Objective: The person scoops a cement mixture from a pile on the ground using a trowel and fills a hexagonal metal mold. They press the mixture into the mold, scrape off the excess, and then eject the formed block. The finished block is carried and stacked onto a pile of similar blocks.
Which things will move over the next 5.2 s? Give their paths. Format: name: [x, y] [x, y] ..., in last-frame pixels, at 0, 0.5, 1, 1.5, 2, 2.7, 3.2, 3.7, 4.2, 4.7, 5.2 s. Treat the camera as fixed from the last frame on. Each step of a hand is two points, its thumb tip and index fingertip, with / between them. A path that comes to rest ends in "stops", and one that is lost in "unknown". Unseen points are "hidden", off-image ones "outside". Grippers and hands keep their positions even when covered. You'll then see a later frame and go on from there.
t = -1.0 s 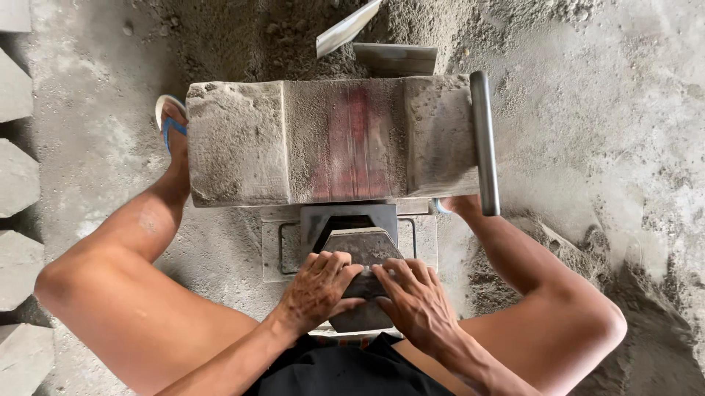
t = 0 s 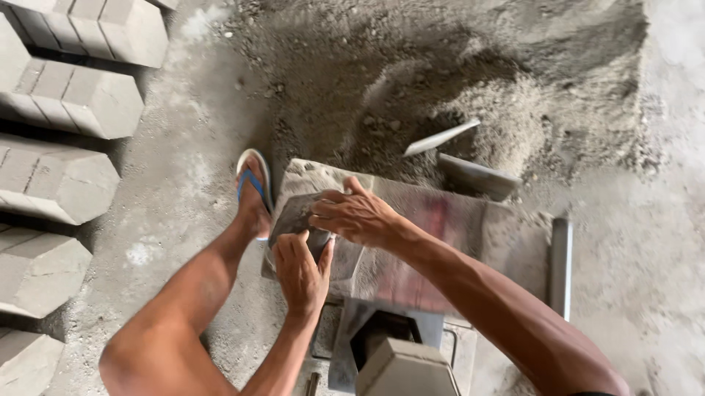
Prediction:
hexagonal cement block: [410, 376] [410, 376] outside [433, 342] hidden hidden hidden hidden hidden outside outside
left hand: [334, 249]/[308, 239] [331, 285]/[339, 286] [343, 353]/[375, 347] [341, 299]/[374, 277] unknown
right hand: [336, 228]/[323, 228] [440, 286]/[424, 272] [487, 379]/[449, 354] [520, 316]/[483, 285] unknown

